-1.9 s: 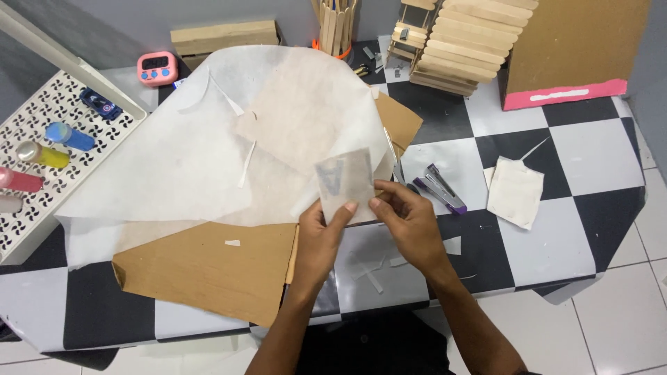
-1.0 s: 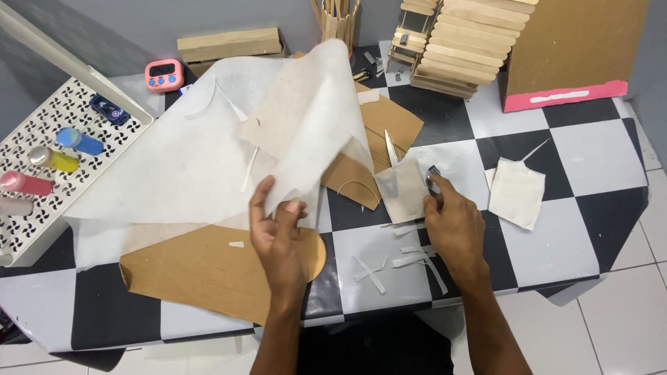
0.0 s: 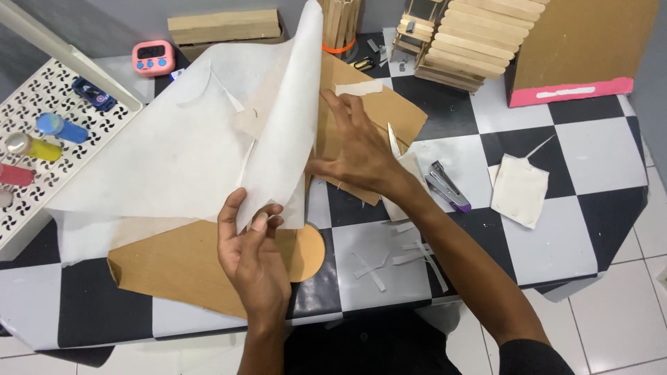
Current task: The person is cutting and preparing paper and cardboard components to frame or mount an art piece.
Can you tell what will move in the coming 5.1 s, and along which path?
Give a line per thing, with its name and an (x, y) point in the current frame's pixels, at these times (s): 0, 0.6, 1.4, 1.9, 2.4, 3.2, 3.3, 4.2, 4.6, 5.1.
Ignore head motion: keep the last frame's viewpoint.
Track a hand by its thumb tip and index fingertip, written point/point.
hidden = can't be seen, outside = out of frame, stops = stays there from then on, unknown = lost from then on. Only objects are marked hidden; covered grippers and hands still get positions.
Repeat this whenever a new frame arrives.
small cardboard square with white backing: (406, 187) (406, 187) (406, 187) (406, 187) (406, 187) hidden hidden (420, 158) (342, 168) (336, 178)
large translucent white sheet: (214, 146) (225, 142) (220, 146) (220, 140) (221, 141) (231, 152) (235, 154) stops
left hand: (260, 219)/(242, 193) (307, 252)/(313, 228) (284, 220)/(256, 205) (300, 149)/(314, 169) (297, 151)/(318, 150) (307, 175)/(293, 155) (309, 186)/(298, 197) (316, 196)/(297, 157) (318, 194)/(305, 162) (315, 188)/(291, 172)
right hand: (303, 170)/(321, 92) (357, 112)/(351, 117) (334, 136)/(333, 139) (310, 201)/(299, 203) (356, 160)/(341, 140) (363, 157)/(379, 142) (361, 159)/(374, 151) (428, 162)/(440, 133) (320, 201)/(325, 169) (346, 186)/(354, 157)

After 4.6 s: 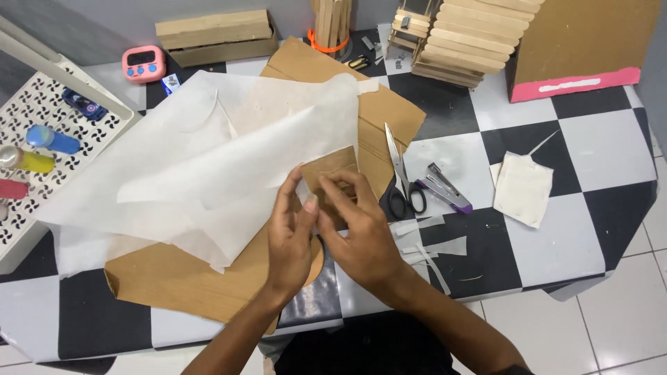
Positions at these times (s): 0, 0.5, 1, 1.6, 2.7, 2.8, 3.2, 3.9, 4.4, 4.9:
small cardboard square with white backing: (331, 179) (328, 188) (335, 183) (336, 183) (343, 188) (342, 189) (338, 191) (337, 193) (336, 187) (334, 186)
left hand: (312, 202)/(299, 168) (308, 195)/(284, 179) (341, 175)/(339, 170) (331, 167)/(335, 191) (350, 189)/(356, 187) (349, 189)/(355, 187) (343, 193)/(352, 188) (338, 191)/(352, 187) (341, 180)/(351, 177) (336, 176)/(346, 172)
right hand: (314, 210)/(318, 176) (341, 192)/(349, 161) (347, 187)/(351, 180) (346, 195)/(350, 185) (353, 201)/(358, 177) (354, 202)/(359, 180) (351, 205)/(354, 184) (349, 212)/(352, 185) (346, 204)/(353, 176) (345, 202)/(350, 171)

